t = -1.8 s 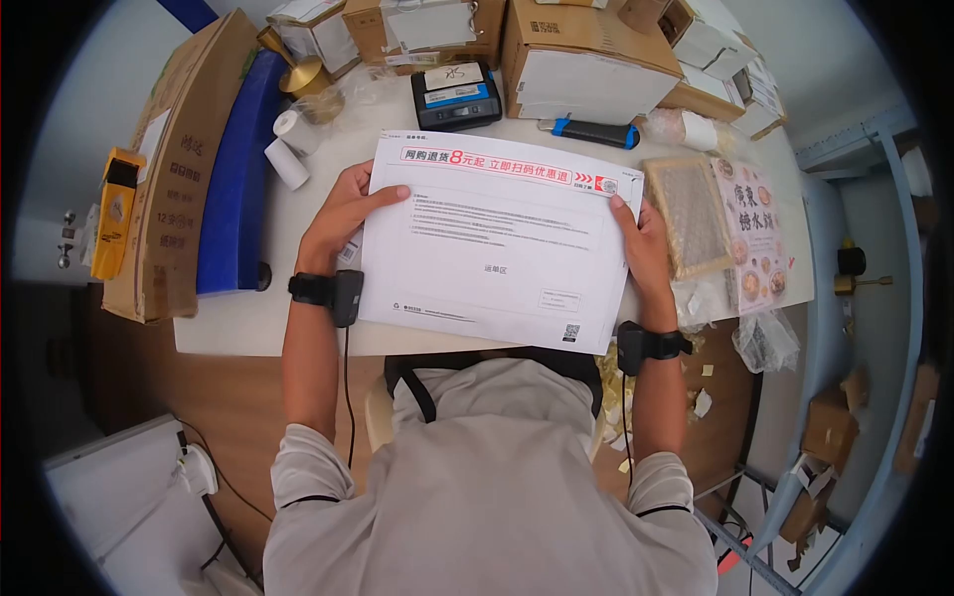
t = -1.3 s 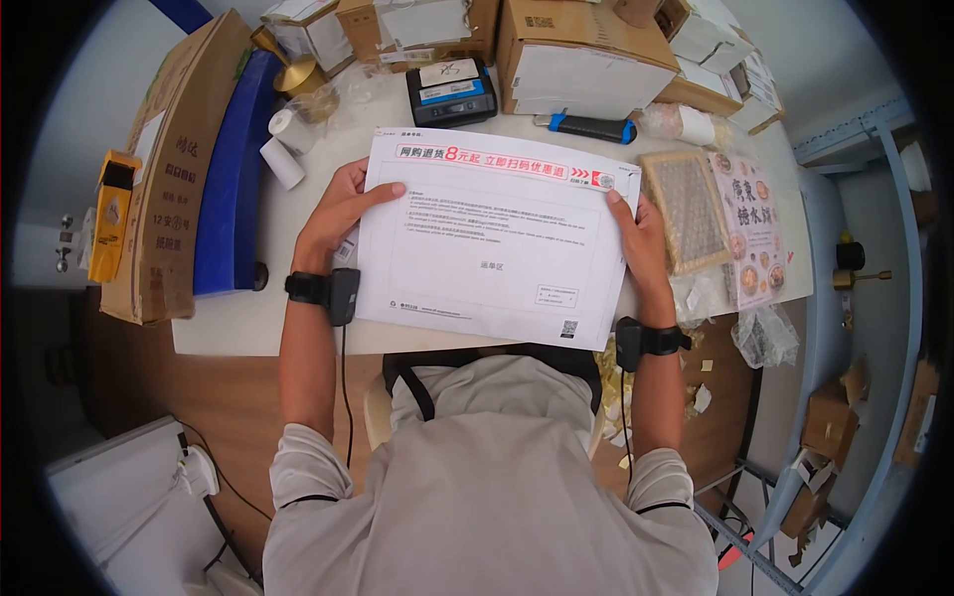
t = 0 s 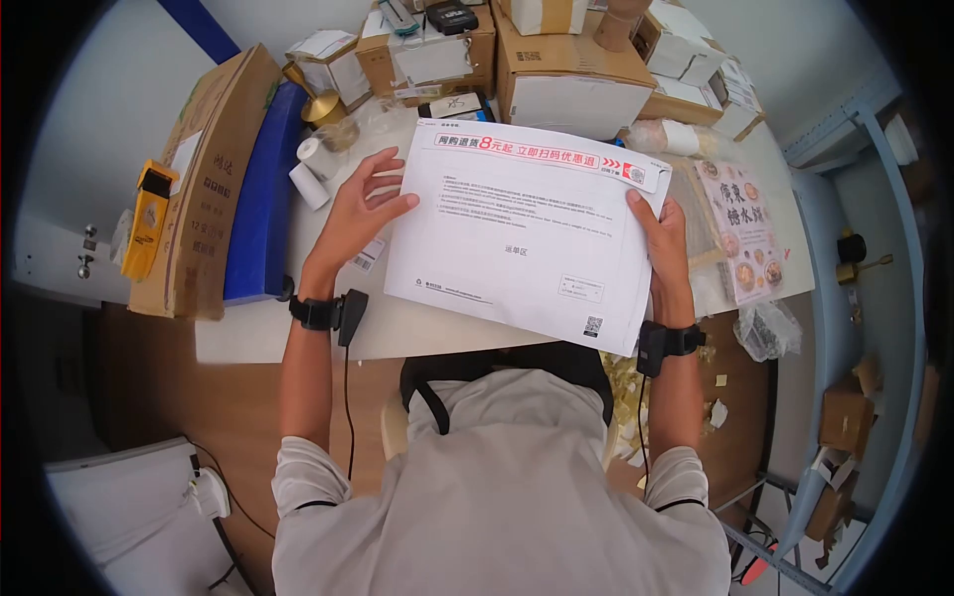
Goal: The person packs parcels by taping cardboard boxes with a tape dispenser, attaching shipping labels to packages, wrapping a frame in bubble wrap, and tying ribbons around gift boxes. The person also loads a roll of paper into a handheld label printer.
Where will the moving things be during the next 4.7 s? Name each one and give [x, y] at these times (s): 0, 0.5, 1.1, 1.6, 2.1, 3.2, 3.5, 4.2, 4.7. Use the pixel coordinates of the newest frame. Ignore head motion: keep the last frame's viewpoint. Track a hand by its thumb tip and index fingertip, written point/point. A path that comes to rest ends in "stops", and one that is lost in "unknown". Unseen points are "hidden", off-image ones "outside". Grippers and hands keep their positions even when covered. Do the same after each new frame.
white SF Express envelope: [522, 231] [542, 195] [470, 115] [486, 176] [492, 169] [487, 147] [479, 143] [472, 147] [468, 155]
left hand: [418, 204]/[401, 156] [479, 251]/[521, 209] [408, 166]/[411, 145] [399, 166]/[419, 166] [404, 167]/[426, 168] [411, 174]/[400, 148] [398, 169]/[386, 142] [392, 173]/[374, 147] [386, 176]/[368, 152]
right hand: [629, 194]/[624, 182] [693, 167]/[665, 151] [599, 198]/[590, 177] [609, 221]/[599, 202] [609, 221]/[599, 202] [631, 195]/[605, 197] [640, 190]/[615, 184] [629, 207]/[617, 193] [629, 206]/[617, 194]

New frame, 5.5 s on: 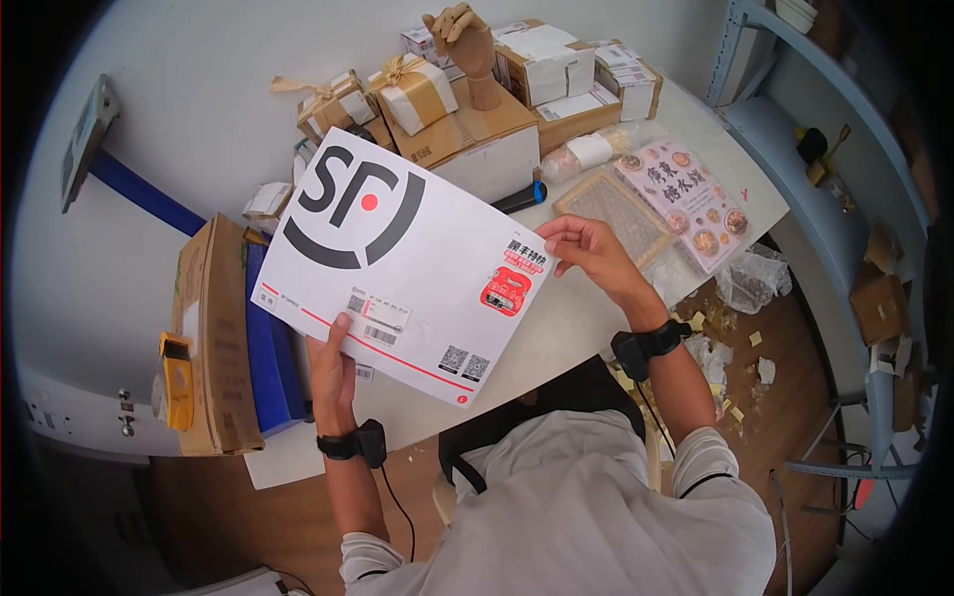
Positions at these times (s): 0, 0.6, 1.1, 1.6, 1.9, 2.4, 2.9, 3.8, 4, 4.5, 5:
white SF Express envelope: [398, 270] [405, 274] [410, 277] [412, 276] [413, 274] [410, 276] [412, 275] [408, 273] [399, 267] [389, 266] [369, 259]
left hand: [343, 312]/[332, 291] [358, 318]/[345, 293] [366, 323]/[354, 297] [367, 325]/[354, 298] [370, 326]/[355, 299] [372, 323]/[357, 297] [373, 323]/[361, 298] [370, 322]/[353, 295] stops
right hand: [548, 244]/[536, 238] [551, 241]/[539, 236] [553, 238]/[538, 233] [554, 235]/[540, 233] [556, 235]/[541, 232] [556, 233]/[541, 225] [557, 234]/[542, 226] [559, 235]/[545, 226] [560, 233]/[547, 225] [560, 233]/[547, 223] [558, 232]/[547, 212]

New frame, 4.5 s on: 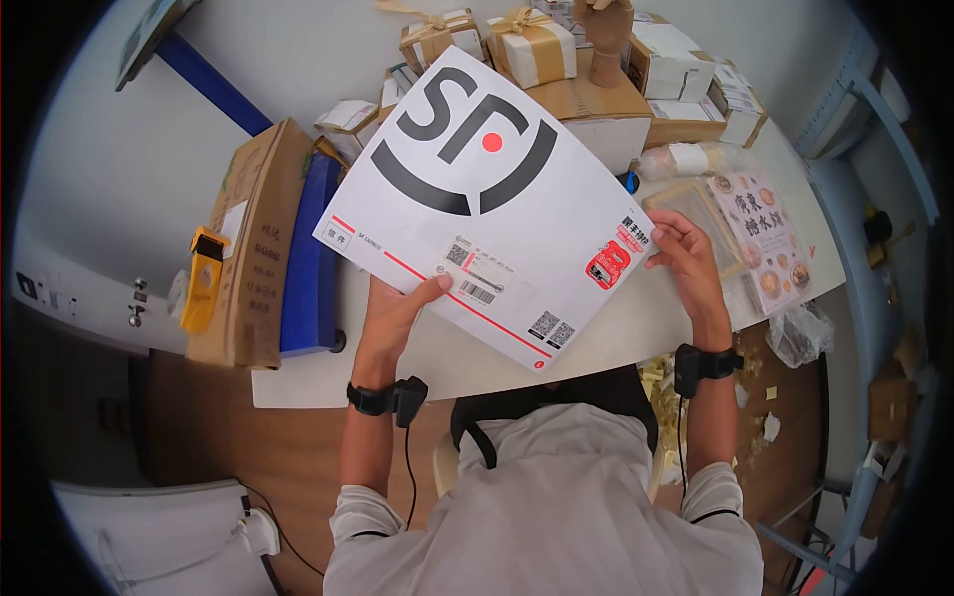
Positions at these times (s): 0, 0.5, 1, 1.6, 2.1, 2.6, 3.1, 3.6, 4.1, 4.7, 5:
white SF Express envelope: [486, 212] [471, 198] [464, 154] [532, 169] [834, 142] [829, 95] [743, 77] stops
left hand: [449, 277]/[432, 236] [448, 272]/[430, 234] [456, 274]/[431, 228] [500, 264]/[482, 218] [494, 297]/[490, 262] [496, 311]/[496, 289] [492, 311]/[492, 290] [481, 255]/[492, 268] [492, 237]/[502, 234] [480, 226]/[493, 228] [479, 227]/[493, 229]
right hand: [655, 230]/[643, 217] [655, 229]/[646, 206] [653, 235]/[655, 200] [628, 268]/[629, 227] [823, 238]/[826, 219] [819, 149]/[815, 148] [740, 132]/[744, 136] [753, 203]/[765, 192] [498, 162]/[503, 149] [441, 36]/[435, 12] [443, 52]/[436, 20]

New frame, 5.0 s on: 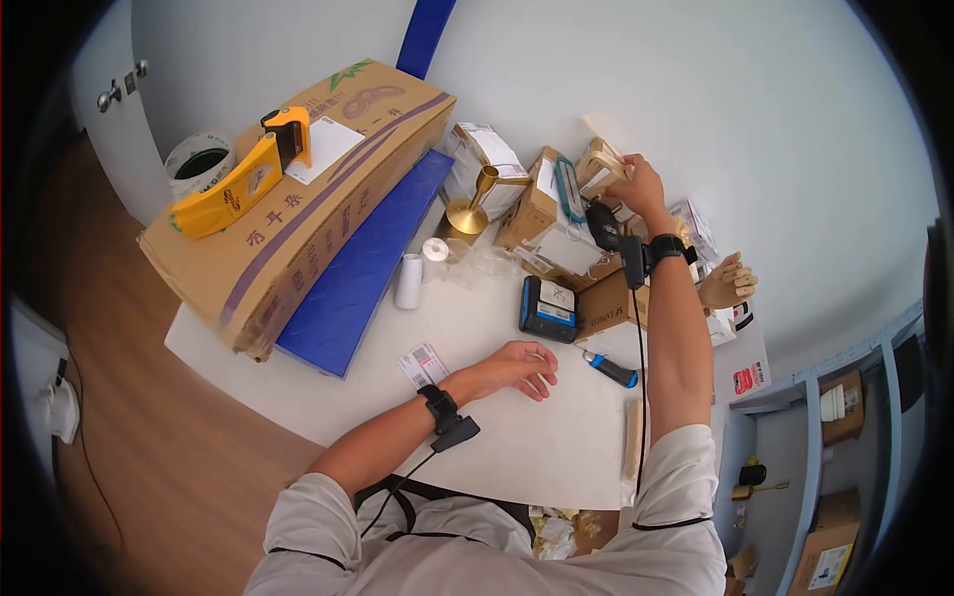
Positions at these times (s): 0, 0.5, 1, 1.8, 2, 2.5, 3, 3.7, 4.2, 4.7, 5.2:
small brown box with white labels: [602, 170] [637, 212] [582, 413] [588, 424] [588, 424] [590, 425] [608, 432] [595, 428] [599, 426] [603, 448] [603, 448]
beige satin ribbon: [605, 155] [663, 223] [599, 438] [566, 411] [566, 412] [567, 410] [584, 425] [582, 409] [571, 414] [584, 401] [597, 421]
left hand: [554, 365]/[553, 367] [552, 365]/[552, 369] [560, 359]/[560, 362] [565, 454]/[587, 410] [562, 456]/[580, 408] [561, 454]/[581, 409] [565, 451]/[584, 413] [573, 403]/[568, 397] [553, 365]/[551, 353] [583, 408]/[584, 402] [596, 429]/[603, 420]
right hand: [606, 190]/[623, 160] [653, 253]/[675, 238] [600, 444]/[613, 429] [595, 423]/[595, 417] [595, 422]/[599, 417] [591, 422]/[594, 419] [632, 397]/[627, 397] [593, 430]/[607, 418] [627, 423]/[634, 411] [603, 418]/[606, 410] [587, 427]/[594, 414]

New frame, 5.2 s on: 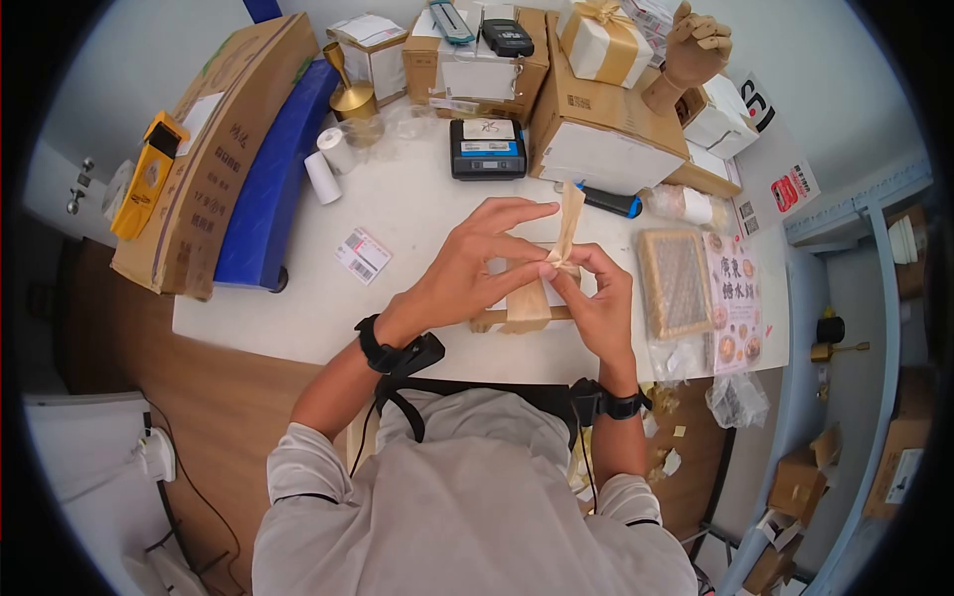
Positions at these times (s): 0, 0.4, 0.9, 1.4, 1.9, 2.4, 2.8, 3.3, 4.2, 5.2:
small brown box with white labels: [522, 298] [522, 298] [537, 275] [521, 280] [517, 288] [508, 287] [508, 287] [513, 268] [507, 261] [505, 262]
beige satin ribbon: [556, 261] [561, 262] [555, 262] [532, 271] [531, 253] [514, 250] [527, 266] [520, 262] stops
left hand: [542, 269]/[551, 256] [535, 266]/[541, 256] [519, 266]/[509, 263] [495, 269]/[490, 271] [514, 254]/[501, 255] [504, 226]/[492, 243] [515, 268]/[504, 273] [495, 237]/[474, 239] [466, 230]/[458, 224] [468, 260]/[439, 262]
right hand: [547, 272]/[556, 254] [555, 272]/[563, 246] [597, 242]/[588, 258] [595, 251]/[585, 273] [561, 229]/[569, 242] [531, 284]/[535, 263] [533, 279]/[535, 252] [594, 248]/[597, 273] [592, 232]/[596, 263] [562, 273]/[572, 254]

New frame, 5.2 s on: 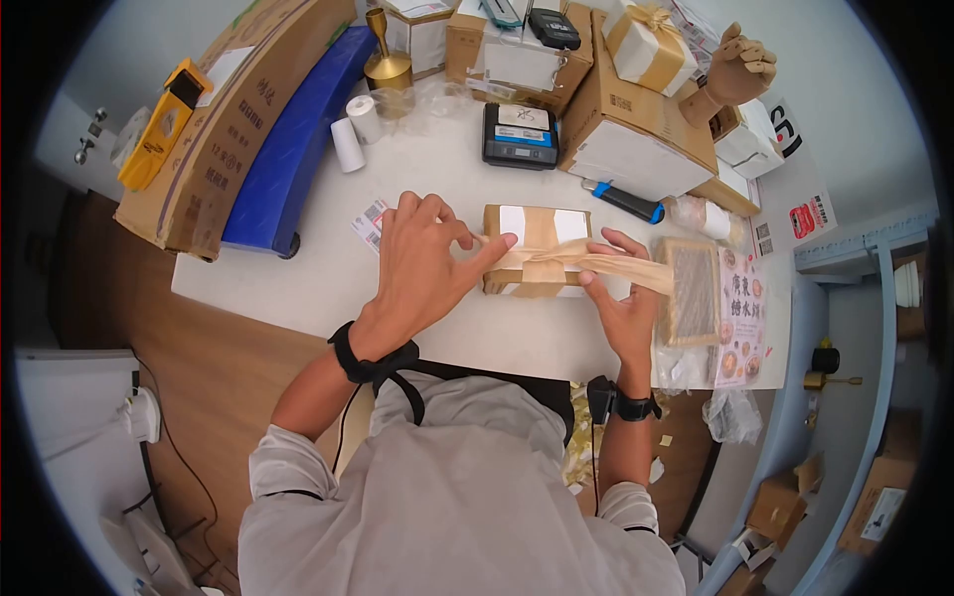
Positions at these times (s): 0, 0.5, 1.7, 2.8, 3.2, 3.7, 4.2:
small brown box with white labels: [537, 252] [549, 259] [558, 288] [550, 286] [547, 286] [576, 260] [601, 262]
beige satin ribbon: [543, 256] [547, 256] [546, 261] [546, 266] [546, 277] [570, 259] [598, 249]
left hand: [497, 245]/[466, 243] [524, 240]/[522, 232] [534, 249]/[531, 218] [512, 198]/[507, 208] [522, 203]/[519, 213] [515, 209]/[512, 219] [529, 216]/[531, 224]
right hand: [587, 270]/[598, 252] [576, 265]/[570, 243] [560, 218]/[551, 223] [583, 244]/[554, 258] [574, 252]/[554, 265] [607, 233]/[592, 232] [651, 230]/[631, 228]

